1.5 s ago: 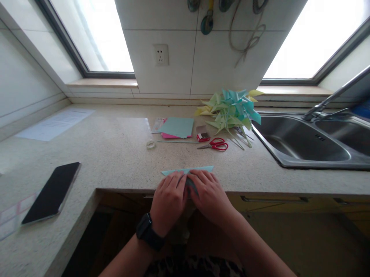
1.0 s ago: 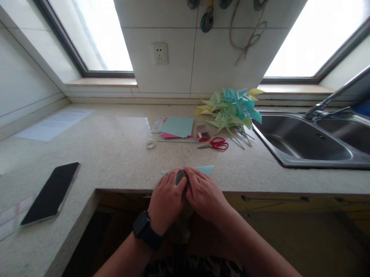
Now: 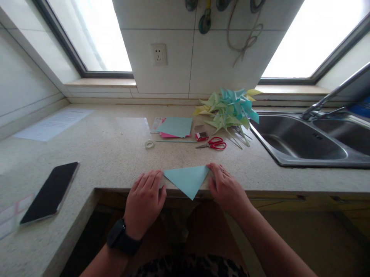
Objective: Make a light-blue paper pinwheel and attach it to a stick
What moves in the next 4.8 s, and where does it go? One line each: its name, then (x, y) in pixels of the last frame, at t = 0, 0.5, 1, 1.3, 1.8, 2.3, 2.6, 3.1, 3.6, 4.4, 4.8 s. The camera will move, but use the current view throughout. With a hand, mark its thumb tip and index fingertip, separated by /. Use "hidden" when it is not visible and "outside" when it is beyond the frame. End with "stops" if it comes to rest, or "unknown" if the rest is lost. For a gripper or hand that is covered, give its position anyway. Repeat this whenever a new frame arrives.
light-blue paper folded into a triangle: (189, 180) (191, 181) (188, 176) (187, 180) (190, 179) (189, 181) (189, 182) (194, 199) (195, 210) (196, 216) (199, 224)
left hand: (164, 187)/(164, 174) (183, 188)/(181, 171) (182, 195)/(179, 173) (181, 191)/(179, 171) (167, 193)/(168, 173) (160, 192)/(163, 184) (161, 199)/(164, 201) (171, 195)/(187, 210) (188, 209)/(191, 216) (194, 227)/(197, 222) (189, 228)/(195, 215)
right hand: (212, 179)/(207, 166) (204, 174)/(201, 160) (171, 195)/(174, 169) (187, 188)/(190, 167) (206, 180)/(207, 164) (205, 185)/(203, 169) (184, 197)/(180, 188) (208, 199)/(196, 201) (203, 224)/(193, 219) (200, 220)/(201, 227) (197, 214)/(200, 217)

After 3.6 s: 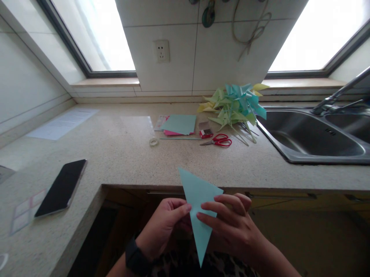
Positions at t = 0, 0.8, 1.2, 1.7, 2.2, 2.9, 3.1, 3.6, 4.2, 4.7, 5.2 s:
light-blue paper folded into a triangle: (201, 206) (202, 212) (205, 220) (205, 228) (200, 233) (193, 229) (191, 229) (188, 236) (190, 238) stops
left hand: (194, 205)/(196, 212) (200, 223)/(202, 219) (195, 224)/(200, 211) (194, 225)/(197, 219) (191, 226)/(193, 222) (184, 223)/(186, 217) (183, 224)/(185, 218) (180, 228)/(183, 221) (180, 232)/(182, 225) (180, 230)/(180, 227) (187, 226)/(188, 223)
right hand: (209, 221)/(199, 215) (206, 216)/(207, 224) (203, 211)/(206, 214) (205, 208)/(210, 208) (203, 207)/(205, 212) (204, 208)/(207, 217) (204, 209)/(205, 218) (206, 215)/(203, 215) (208, 217)/(206, 219) (209, 217)/(207, 220) (213, 220)/(212, 222)

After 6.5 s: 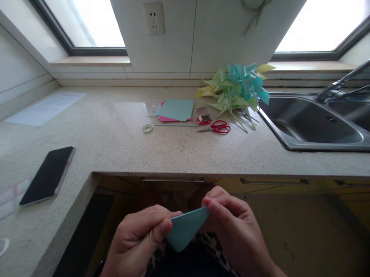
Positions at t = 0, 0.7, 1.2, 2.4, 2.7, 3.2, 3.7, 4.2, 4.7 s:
light-blue paper folded into a triangle: (186, 227) (182, 232) (183, 239) (188, 228) (193, 220) (197, 208) (189, 215) (185, 236) (181, 236)
left hand: (171, 220)/(181, 224) (181, 222)/(188, 214) (186, 223)/(195, 223) (180, 219)/(183, 212) (176, 210)/(178, 207) (166, 205)/(176, 190) (170, 196)/(172, 194) (184, 208)/(184, 208) (177, 206)/(177, 203)
right hand: (210, 201)/(209, 212) (189, 216)/(193, 224) (186, 223)/(186, 226) (193, 205)/(193, 217) (199, 197)/(198, 210) (207, 188)/(208, 197) (203, 201)/(204, 207) (192, 214)/(194, 227) (192, 216)/(195, 229)

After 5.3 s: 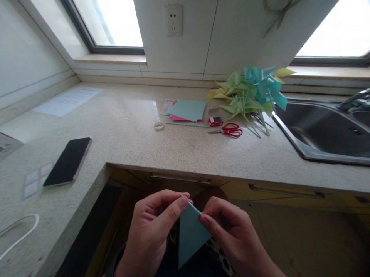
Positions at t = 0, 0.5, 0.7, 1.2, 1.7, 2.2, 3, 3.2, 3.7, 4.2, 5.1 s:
light-blue paper folded into a triangle: (190, 232) (188, 230) (189, 227) (191, 231) (191, 230) (183, 205) (201, 169) (200, 161) (194, 159) (195, 162) (200, 160)
left hand: (186, 199)/(186, 196) (177, 187)/(178, 191) (185, 191)/(187, 186) (191, 196)/(194, 198) (186, 187)/(186, 190) (171, 173)/(169, 173) (174, 177)/(174, 179) (188, 172)/(191, 160) (196, 181)/(196, 162) (186, 179)/(190, 163) (182, 179)/(185, 165)
right hand: (201, 215)/(205, 228) (199, 213)/(202, 228) (201, 210)/(205, 227) (193, 205)/(200, 219) (194, 204)/(200, 217) (200, 205)/(193, 207) (212, 163)/(208, 163) (211, 155)/(208, 154) (197, 162)/(191, 154) (190, 171)/(192, 151) (193, 175)/(208, 146)

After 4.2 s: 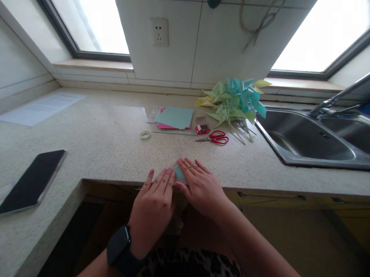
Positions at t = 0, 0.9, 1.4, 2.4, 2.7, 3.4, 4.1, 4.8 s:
light-blue paper folded into a triangle: (181, 172) (187, 171) (187, 170) (188, 174) (188, 174) (190, 176) (185, 176) (180, 177)
left hand: (172, 192)/(176, 174) (167, 193)/(170, 176) (165, 193)/(159, 174) (182, 194)/(191, 177) (178, 193)/(189, 178) (184, 194)/(186, 171) (192, 195)/(188, 170) (169, 199)/(172, 179)
right hand: (176, 183)/(179, 161) (179, 187)/(195, 155) (182, 190)/(199, 154) (206, 187)/(199, 181) (206, 189)/(199, 182) (208, 192)/(199, 183) (179, 188)/(177, 165) (176, 190)/(178, 165)

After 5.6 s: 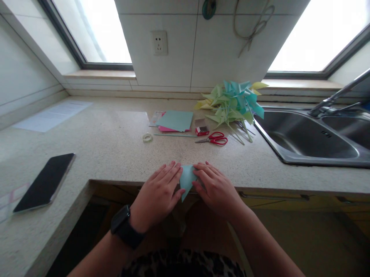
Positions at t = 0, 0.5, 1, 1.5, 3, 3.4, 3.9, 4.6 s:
light-blue paper folded into a triangle: (187, 178) (188, 177) (189, 179) (193, 196) (195, 231) (194, 233) (181, 214) (186, 206)
left hand: (183, 190)/(186, 171) (189, 200)/(185, 171) (173, 186)/(183, 173) (178, 201)/(183, 203) (188, 212)/(182, 228) (183, 216)/(180, 229) (170, 203)/(169, 213) (174, 205)/(174, 216)
right hand: (195, 182)/(192, 174) (190, 184)/(192, 167) (204, 178)/(205, 165) (214, 200)/(212, 186) (189, 205)/(194, 216) (193, 202)/(195, 210) (193, 209)/(187, 209) (178, 223)/(175, 223)

